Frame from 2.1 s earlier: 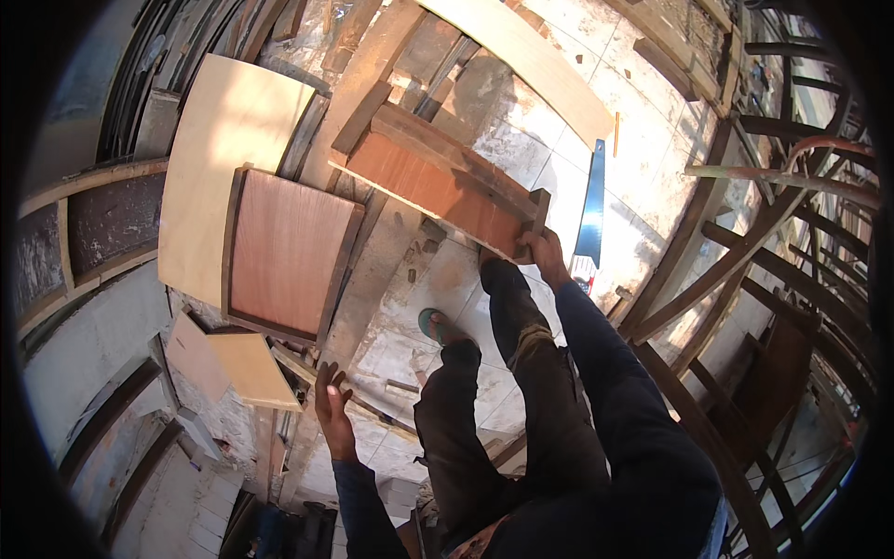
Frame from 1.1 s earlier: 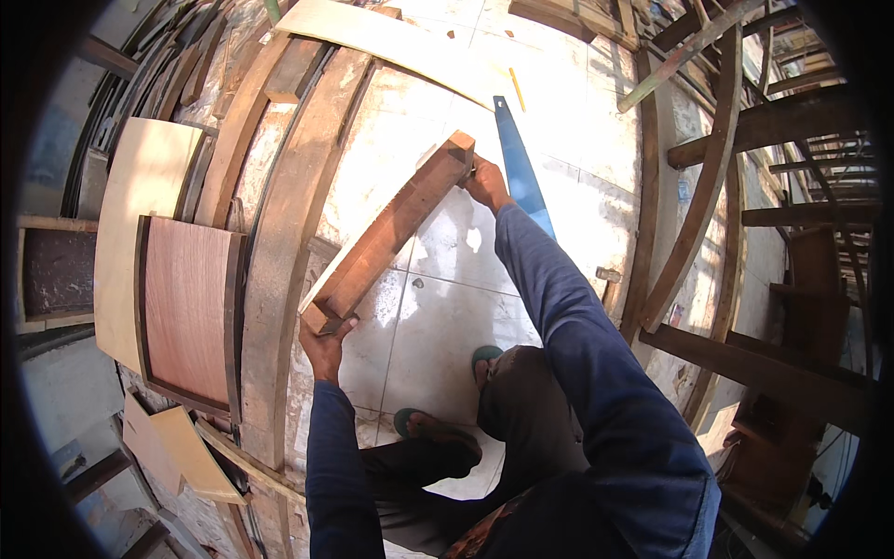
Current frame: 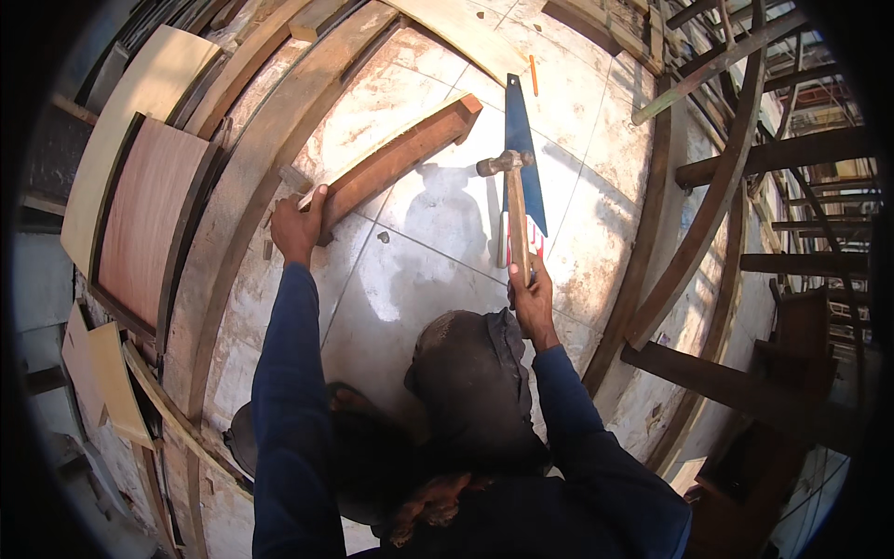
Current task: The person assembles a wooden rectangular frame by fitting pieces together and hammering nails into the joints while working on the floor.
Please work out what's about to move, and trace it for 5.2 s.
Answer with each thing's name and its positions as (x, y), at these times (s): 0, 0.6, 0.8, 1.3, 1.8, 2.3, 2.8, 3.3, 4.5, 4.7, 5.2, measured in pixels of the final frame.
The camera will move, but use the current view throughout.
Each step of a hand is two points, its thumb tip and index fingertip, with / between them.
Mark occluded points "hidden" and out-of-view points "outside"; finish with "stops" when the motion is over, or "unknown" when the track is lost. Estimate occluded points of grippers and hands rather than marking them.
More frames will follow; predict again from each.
reddish plywood panel: (388, 157) (392, 157) (391, 158) (388, 166) (360, 124) (381, 100) (366, 98) (325, 115) (341, 171) stops
ball-peen hammer: (515, 210) (505, 138) (527, 110) (502, 189) (482, 207) (478, 112) (493, 83) (496, 114) (505, 136) (498, 180) (502, 186)
long wooden batten: (398, 161) (400, 165) (399, 165) (397, 174) (352, 146) (386, 111) (378, 114) (326, 138) (346, 189) stops
short wooden batten: (467, 116) (476, 114) (475, 115) (478, 121) (414, 157) (422, 152) (420, 147) (418, 144) (448, 150) (450, 166) (453, 158)
short wooden batten: (320, 228) (316, 229) (315, 229) (312, 230) (282, 121) (264, 116) (247, 113) (233, 109) (265, 246) (267, 235) (273, 237)
left hand: (327, 188)/(304, 204) (335, 189)/(311, 207) (332, 192)/(309, 208) (345, 234)/(295, 204) (313, 128)/(266, 96) (372, 9)/(337, 12) (350, 13)/(319, 8) (221, 94)/(227, 105) (232, 202)/(245, 206) (239, 199)/(252, 201) (242, 197)/(258, 199)
right hand: (514, 268)/(517, 259) (533, 204)/(544, 206) (530, 175)/(540, 178) (510, 232)/(516, 233) (500, 243)/(512, 238) (498, 173)/(513, 169) (494, 165)/(508, 163) (485, 188)/(499, 193) (489, 204)/(505, 206) (498, 234)/(513, 231) (500, 227)/(514, 228)

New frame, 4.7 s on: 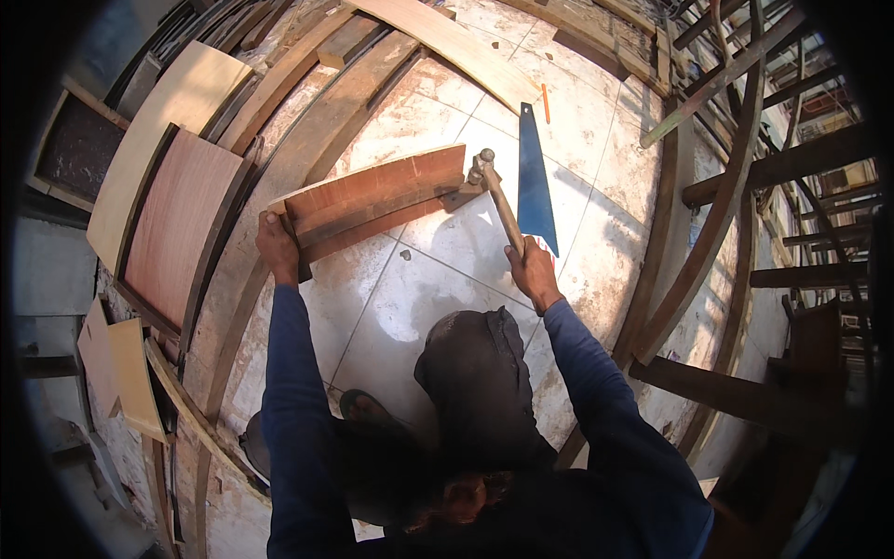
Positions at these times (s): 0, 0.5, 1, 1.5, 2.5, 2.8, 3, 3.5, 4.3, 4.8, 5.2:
reddish plywood panel: (374, 193) (371, 195) (368, 206) (405, 252) (357, 179) (340, 194) (354, 212) (382, 231) (308, 227) (293, 240) (289, 249)
ball-peen hammer: (500, 203) (507, 206) (526, 252) (500, 253) (469, 264) (426, 275) (433, 280) (433, 273) (415, 248) (409, 246) (489, 100)
long wooden batten: (377, 211) (374, 209) (373, 207) (393, 244) (332, 181) (325, 222) (332, 241) (365, 256) (313, 266) (300, 273) (294, 281)
short wooden batten: (465, 193) (468, 186) (492, 212) stops
short wooden batten: (298, 252) (303, 253) (304, 258) (375, 321) (396, 257) (395, 262) (410, 262) (384, 265) (375, 249) (366, 255) (364, 254)
left hand: (273, 217)/(283, 220) (275, 216)/(288, 219) (270, 215)/(285, 223) (320, 304)/(335, 318) (362, 203)/(333, 199) (359, 228)/(313, 231) (364, 245)/(295, 257) (426, 181)/(399, 152) (273, 187)/(260, 194) (242, 215)/(233, 226) (225, 225)/(216, 232)
right hand: (510, 256)/(524, 253) (512, 249)/(526, 250) (528, 296)/(540, 296) (500, 298)/(507, 302) (483, 309)/(492, 315) (450, 314)/(466, 314) (470, 309)/(471, 321) (462, 311)/(476, 300) (444, 280)/(457, 273) (443, 271)/(457, 262) (411, 219)/(429, 207)

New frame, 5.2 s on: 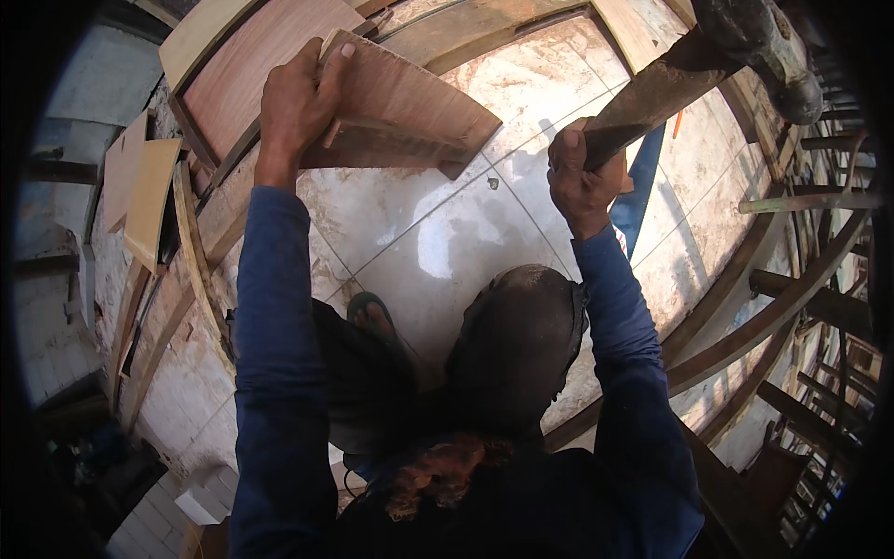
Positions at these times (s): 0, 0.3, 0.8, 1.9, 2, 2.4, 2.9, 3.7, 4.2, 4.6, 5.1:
reddish plywood panel: (402, 108) (428, 93) (435, 89) (426, 114) (429, 108) (442, 96) (435, 105) (401, 100) (409, 78) (414, 125) (435, 163)
ball-peen hammer: (677, 84) (532, 147) (534, 162) (523, 167) (529, 163) (610, 135) (584, 110) (530, 172) (526, 124) (531, 194) (529, 212)
long wooden batten: (391, 143) (422, 131) (434, 126) (420, 150) (423, 145) (434, 124) (429, 143) (403, 128) (407, 109) (419, 146) hidden
short wooden batten: (464, 157) (480, 151) (489, 140) (498, 153) (498, 152) (500, 124) (509, 137) (497, 128) stops
left hand: (348, 49)/(327, 57) (397, 55)/(370, 61) (391, 38)/(363, 54) (374, 71)/(355, 66) (400, 61)/(372, 56) (430, 25)/(407, 24) (411, 68)/(382, 57) (331, 117)/(319, 118) (365, 86)/(338, 81) (353, 187)/(347, 143) (418, 212)/(403, 161)
right hand: (548, 144)/(569, 143) (541, 201)/(557, 207) (547, 204)/(561, 217) (535, 209)/(544, 225) (543, 203)/(555, 219) (578, 177)/(572, 176) (572, 175)/(570, 186) (539, 217)/(531, 239) (521, 173)/(509, 193) (536, 236)/(526, 261) (553, 273)/(539, 293)

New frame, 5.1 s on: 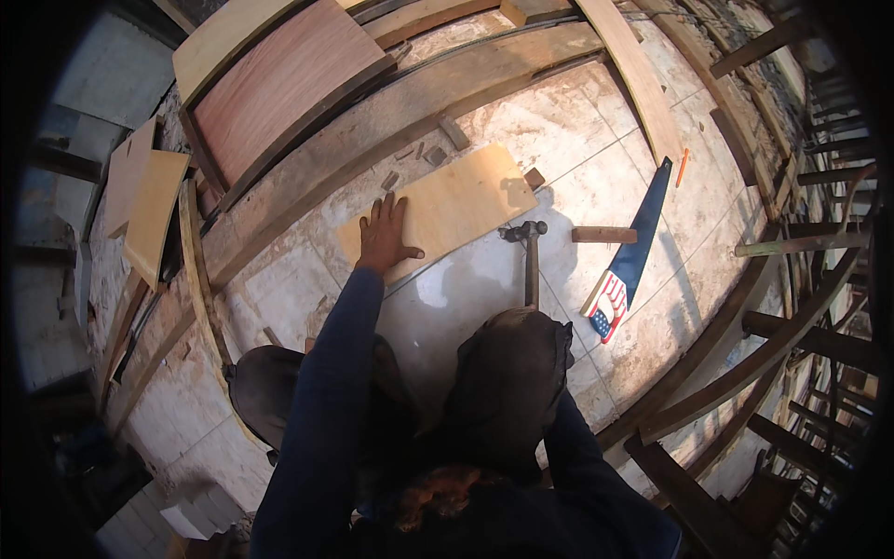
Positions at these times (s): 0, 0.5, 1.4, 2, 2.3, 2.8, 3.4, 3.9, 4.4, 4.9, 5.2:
reddish plywood panel: (440, 210) (454, 231) (425, 245) (444, 212) (439, 211) (409, 207) (401, 206) (414, 209) (428, 210) (417, 207) (425, 201)
ball-peen hammer: (531, 261) (572, 274) (486, 267) (502, 253) (529, 236) (474, 190) (562, 103) (600, 80) (603, 128) (550, 221) (561, 178)
long wooden batten: hidden hidden (457, 269) (459, 218) (444, 217) (420, 215) (413, 220) (424, 222) (441, 227) (435, 221) (445, 218)
left hand: (422, 257)/(409, 205) (424, 245)/(424, 223) (409, 203)/(401, 167) (496, 283)/(460, 250) (469, 289)/(451, 271) (391, 277)/(376, 269) (399, 281)/(369, 275) (400, 280)/(374, 277) (409, 280)/(385, 272) (419, 276)/(395, 279) (427, 278)/(402, 280)
right hand: (553, 322)/(538, 340) (566, 327)/(552, 341) (519, 320)/(520, 315) (537, 300)/(515, 312) (527, 292)/(523, 304) (488, 243)/(499, 256) (512, 186)/(513, 186) (560, 161)/(545, 177) (579, 214)/(570, 228) (559, 283)/(566, 287) (536, 260)/(542, 261)

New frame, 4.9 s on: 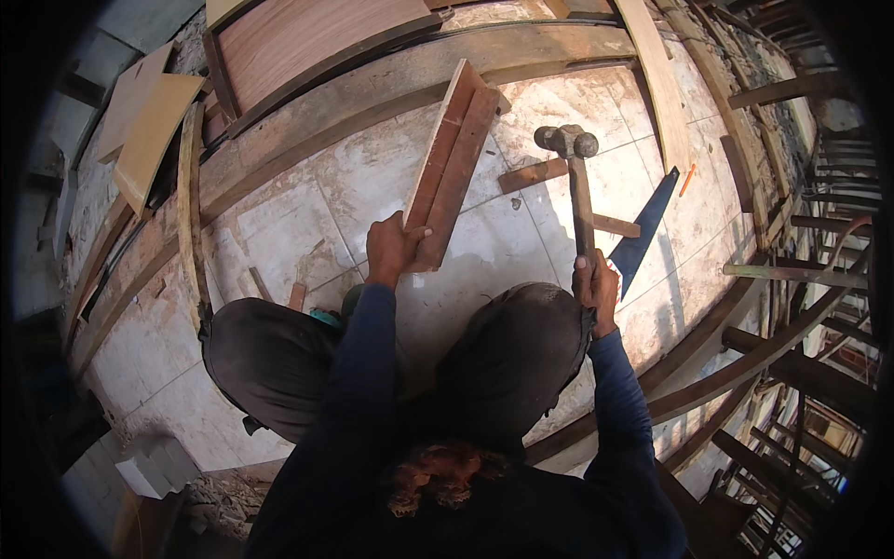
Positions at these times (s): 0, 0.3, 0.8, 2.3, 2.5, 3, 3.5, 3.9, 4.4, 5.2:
reddish plywood panel: (444, 161) (454, 156) (457, 162) (509, 186) (518, 184) (530, 193) (532, 190) (540, 202) (549, 197) (547, 197)
ball-peen hammer: (578, 196) (601, 156) (569, 155) (654, 164) (567, 242) (595, 237) (740, 245) (658, 242) (630, 253) (706, 252)
long wooden batten: (460, 177) (470, 176) (471, 180) (511, 213) (520, 210) (524, 223) (527, 220) (535, 227) stops
left hand: (433, 230)/(405, 230) (441, 232)/(413, 231) (441, 230)/(416, 227) (469, 239)/(456, 234) (481, 239)/(468, 232) (492, 240)/(477, 232) (483, 235)/(469, 228) (490, 242)/(478, 232) (498, 239)/(484, 231) (493, 233)/(481, 226)
right hand: (579, 255)/(581, 262) (567, 226)/(567, 231) (552, 234)/(561, 238) (636, 238)/(629, 250) (594, 282)/(591, 291) (612, 288)/(601, 295) (688, 288)/(658, 290) (647, 302)/(632, 313) (625, 305)/(619, 316) (671, 308)/(650, 314)

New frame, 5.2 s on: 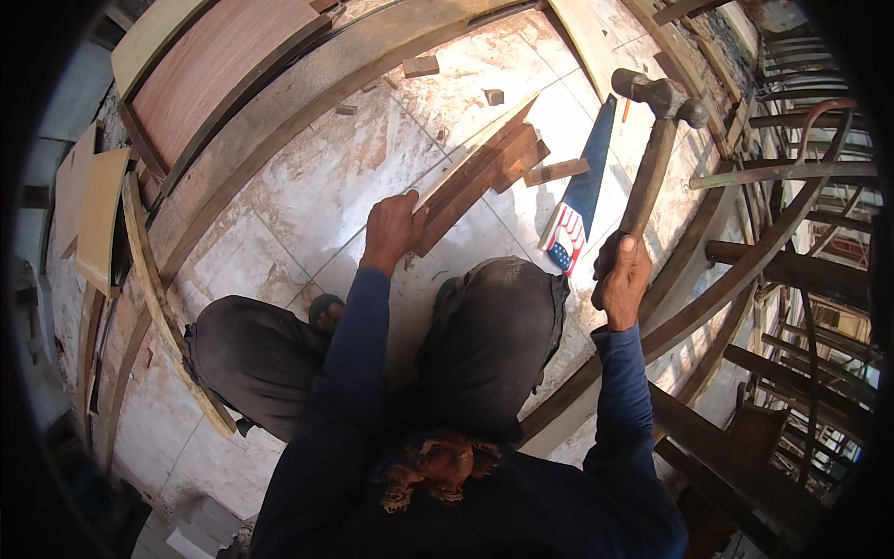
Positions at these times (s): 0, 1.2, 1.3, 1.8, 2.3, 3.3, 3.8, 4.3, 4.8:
reddish plywood panel: (472, 159) (474, 164) (481, 163) (403, 152) (385, 153) (390, 156) (340, 189) (335, 202) (335, 207)
ball-peen hammer: (651, 168) (609, 162) (547, 201) (571, 202) (532, 237) (441, 179) (475, 182) (374, 192) (359, 200)
long wooden batten: (471, 191) (469, 201) (474, 200) (472, 213) (469, 195) (456, 197) stops
left hand: (426, 211)/(412, 208) (435, 213)/(421, 210) (436, 210)/(423, 207) (366, 185)/(352, 189) (436, 221)/(421, 200) (361, 208)/(361, 199) (305, 243)/(305, 231) (342, 266)/(291, 244) (346, 267)/(282, 249)
right hand: (627, 237)/(608, 248) (572, 237)/(560, 244) (555, 253)/(549, 255) (565, 253)/(553, 273) (518, 293)/(504, 307) (456, 225)/(460, 240) (470, 234)/(470, 243) (411, 233)/(425, 220) (401, 234)/(414, 218)

